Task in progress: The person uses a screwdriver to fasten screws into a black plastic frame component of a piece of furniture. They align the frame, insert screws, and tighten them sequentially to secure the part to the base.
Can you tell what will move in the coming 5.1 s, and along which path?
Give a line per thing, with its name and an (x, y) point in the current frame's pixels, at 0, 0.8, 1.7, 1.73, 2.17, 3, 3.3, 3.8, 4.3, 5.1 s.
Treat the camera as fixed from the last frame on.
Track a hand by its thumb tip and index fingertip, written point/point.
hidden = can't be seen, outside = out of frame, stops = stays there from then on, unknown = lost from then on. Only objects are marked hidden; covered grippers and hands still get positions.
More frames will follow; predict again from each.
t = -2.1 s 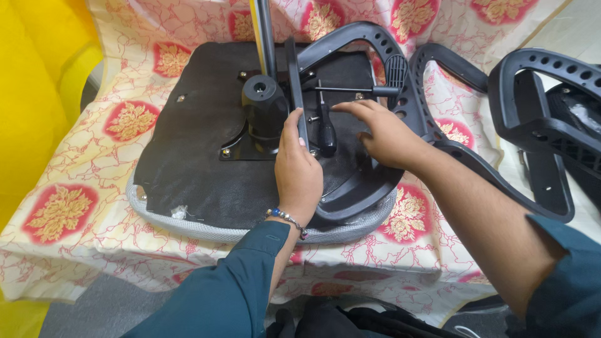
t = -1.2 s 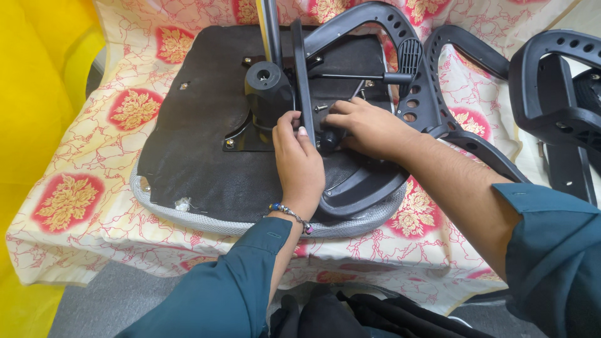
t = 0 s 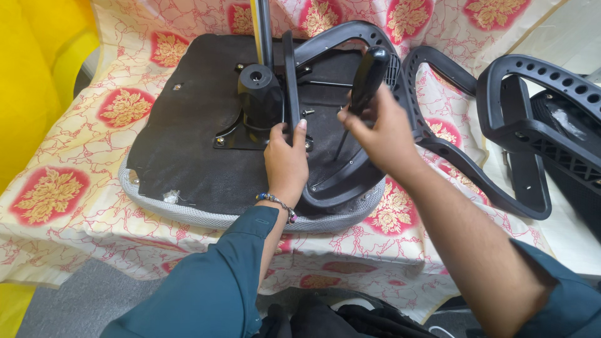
black-handled screwdriver: (364, 89) (387, 136) (363, 149) (358, 152) (348, 146) (339, 128) (338, 124) (332, 130) (322, 138) (333, 131)
black plastic armrest frame: (292, 97) (289, 97) (289, 97) (289, 97) (288, 96) (280, 99) stops
left hand: (304, 122)/(288, 127) (302, 120)/(283, 124) (301, 121)/(284, 124) (300, 121)/(284, 124) (299, 120)/(284, 123) (307, 151)/(312, 101) (335, 151)/(346, 122) (347, 164)/(313, 136) (329, 174)/(335, 146) (336, 165)/(339, 147)
right hand: (342, 113)/(356, 91) (353, 153)/(352, 144) (329, 169)/(332, 156) (325, 173)/(328, 160) (310, 169)/(322, 174) (318, 169)/(303, 156) (316, 171)/(308, 163) (374, 117)/(361, 94) (341, 129)/(320, 113) (373, 95)/(329, 100)

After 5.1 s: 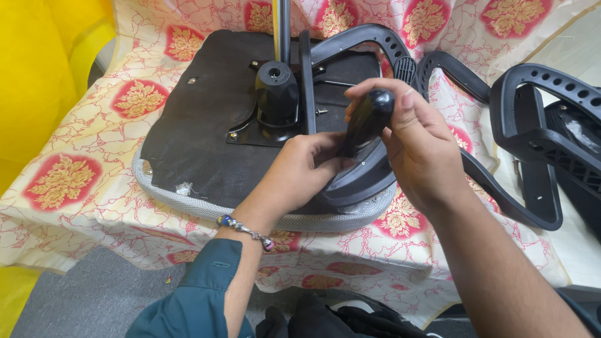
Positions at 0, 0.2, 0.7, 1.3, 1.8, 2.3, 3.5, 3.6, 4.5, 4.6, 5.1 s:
black-handled screwdriver: (363, 127) (368, 124) (361, 121) (368, 121) (362, 130) (365, 134) (362, 131) (363, 130) (368, 126) (366, 127) (381, 120)
left hand: (356, 164)/(360, 146) (359, 166)/(354, 147) (355, 163)/(354, 150) (349, 154)/(353, 131) (350, 167)/(351, 145) (357, 171)/(348, 157) (350, 165)/(355, 143) (356, 167)/(351, 147) (351, 159)/(357, 125) (346, 160)/(355, 127) (359, 160)/(366, 135)
right hand: (406, 93)/(359, 96) (403, 106)/(378, 96) (395, 97)/(369, 82) (391, 104)/(383, 86) (382, 109)/(364, 94) (380, 112)/(367, 82) (372, 106)/(362, 94) (375, 104)/(364, 84) (389, 104)/(373, 86) (392, 112)/(370, 97) (408, 107)/(389, 81)

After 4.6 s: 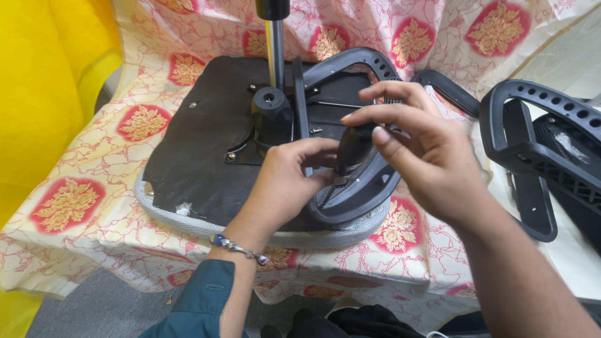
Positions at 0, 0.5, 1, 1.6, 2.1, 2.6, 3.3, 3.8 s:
black-handled screwdriver: (353, 150) (367, 143) (376, 154) (395, 154) (376, 151) (365, 153) (374, 153) (370, 151)
left hand: (337, 180)/(345, 148) (350, 180)/(355, 156) (359, 186)/(354, 158) (351, 198)/(347, 163) (358, 228)/(338, 161) (352, 225)/(329, 165) stops
right hand: (375, 138)/(354, 124) (389, 132)/(371, 109) (406, 150)/(380, 123) (417, 150)/(402, 110) (395, 134)/(384, 104) (371, 144)/(373, 110) (388, 144)/(394, 118) (370, 157)/(379, 124)

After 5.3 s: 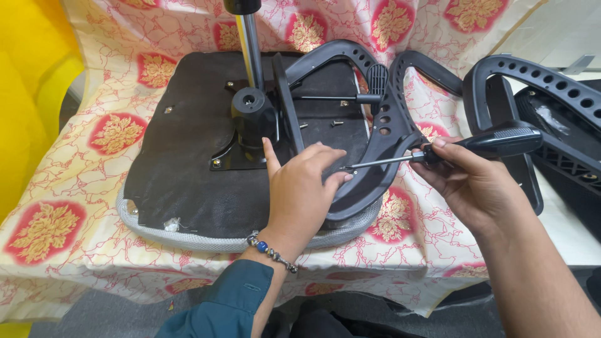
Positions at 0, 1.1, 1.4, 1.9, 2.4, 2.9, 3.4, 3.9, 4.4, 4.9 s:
black-handled screwdriver: (465, 148) (490, 131) (494, 128) (430, 118) (409, 120) (394, 127) (396, 114) (391, 105) (390, 95) (395, 105)
left hand: (348, 176)/(342, 160) (243, 95)/(250, 80) (247, 92)/(253, 77) (370, 175)/(351, 168) (354, 177)/(345, 183) (357, 179)/(347, 179) (365, 161)/(363, 140) (392, 127)/(402, 100) (393, 117)/(385, 100) (394, 138)/(399, 107)
right hand: (444, 146)/(441, 144) (461, 126)/(463, 123) (455, 128)/(469, 122) (394, 140)/(413, 127) (376, 142)/(395, 127) (375, 160)/(375, 141) (380, 149)/(377, 131) (375, 143)/(366, 130) (434, 89)/(423, 66) (409, 99)/(393, 79)

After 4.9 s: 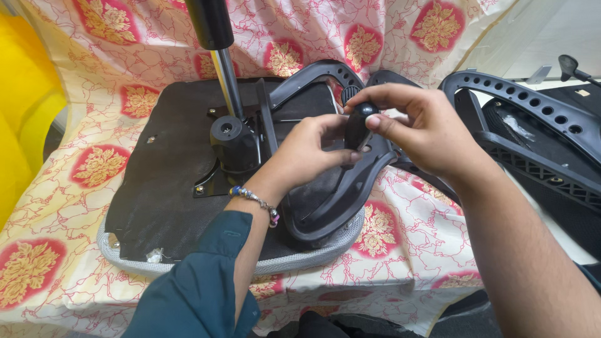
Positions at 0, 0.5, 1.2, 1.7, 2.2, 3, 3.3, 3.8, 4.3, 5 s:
black-handled screwdriver: (358, 129) (361, 131) (348, 142) (358, 134) (368, 131) (367, 132) (363, 125) (359, 126) (371, 121) (362, 122)
left hand: (361, 159)/(364, 130) (364, 162)/(353, 144) (363, 165)/(341, 150) (355, 164)/(359, 144) (360, 171)/(364, 152) (352, 170)/(353, 158) (358, 165)/(349, 152) (350, 167)/(350, 147) (353, 164)/(352, 147) (354, 163)/(355, 151)
right hand: (368, 124)/(353, 106) (368, 122)/(357, 105) (367, 118)/(348, 107) (383, 109)/(357, 103) (402, 96)/(366, 110) (390, 94)/(357, 116) (360, 124)/(364, 111) (386, 108)/(354, 98) (381, 121)/(370, 105) (380, 122)/(352, 114)

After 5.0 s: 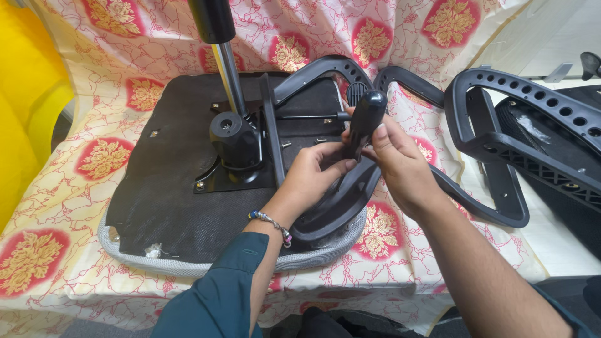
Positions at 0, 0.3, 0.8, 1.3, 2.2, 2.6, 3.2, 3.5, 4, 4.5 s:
black-handled screwdriver: (363, 124) (358, 128) (380, 137) (379, 137) (419, 126) (445, 122) (433, 126) (446, 124) (472, 109) (471, 94)
black plastic armrest frame: (272, 138) (272, 138) (272, 138) (272, 138) (272, 138) (272, 138) (272, 138) (272, 138) (277, 142) (282, 124)
left hand: (354, 165)/(356, 152) (360, 171)/(349, 153) (330, 198)/(331, 189) (332, 192)/(333, 188) (338, 188)/(337, 191) (317, 140)/(308, 143) (227, 124)/(223, 125) (226, 122)/(222, 122) (366, 161)/(345, 158) (303, 153)/(283, 141)
right hand: (380, 125)/(352, 115) (354, 138)/(349, 123) (357, 146)/(369, 125) (355, 155)/(364, 138) (393, 137)/(408, 119) (419, 119)/(438, 108) (408, 126)/(424, 117) (420, 123)/(440, 115) (439, 118)/(460, 106) (446, 99)/(454, 100)

